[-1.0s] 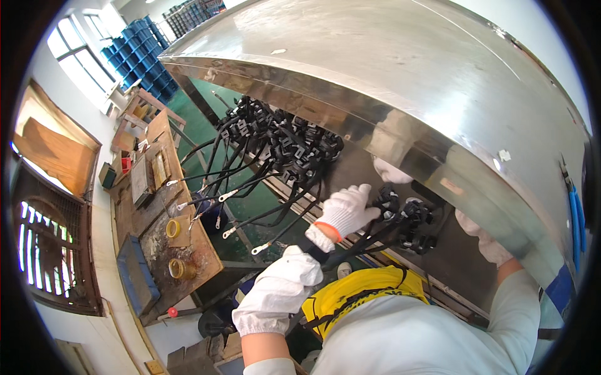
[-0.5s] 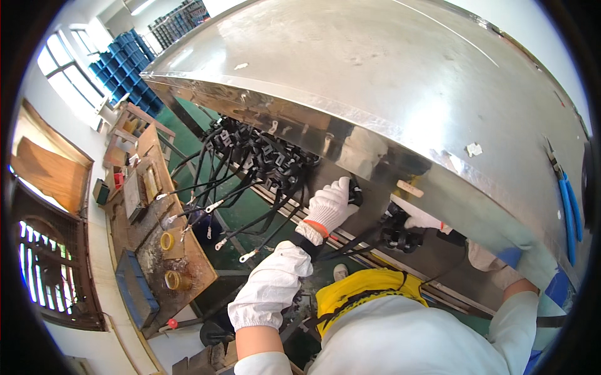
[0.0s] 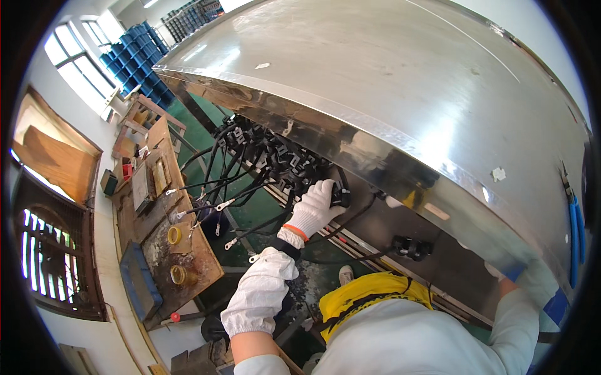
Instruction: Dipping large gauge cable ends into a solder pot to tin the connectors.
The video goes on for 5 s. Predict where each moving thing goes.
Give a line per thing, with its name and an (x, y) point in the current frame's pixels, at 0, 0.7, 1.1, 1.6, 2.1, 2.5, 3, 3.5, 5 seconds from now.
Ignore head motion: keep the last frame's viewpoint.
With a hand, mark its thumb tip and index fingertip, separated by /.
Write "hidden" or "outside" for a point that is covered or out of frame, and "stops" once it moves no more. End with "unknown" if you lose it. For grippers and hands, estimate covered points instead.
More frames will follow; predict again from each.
black cable with connector block and ring terminal: (338, 198) (327, 192) (320, 195) hidden hidden hidden hidden hidden hidden
black cable with connector block and ring terminal: (374, 199) (350, 190) (335, 227) hidden hidden hidden hidden hidden hidden
black cable with connector block and ring terminal: (407, 247) (407, 247) (402, 247) (340, 202) (340, 220) (340, 220) hidden hidden hidden
left hand: (342, 209)/(328, 184) (334, 205)/(320, 186) (340, 212)/(326, 188) (308, 258)/(301, 253) (331, 298)/(321, 292) (358, 332)/(352, 331) outside (443, 361)/(448, 355) outside
right hand: (428, 233)/(435, 207) (410, 232)/(414, 204) (419, 261)/(418, 232) (360, 203)/(348, 179) (382, 198)/(370, 168) (359, 259)/(330, 240) outside outside outside

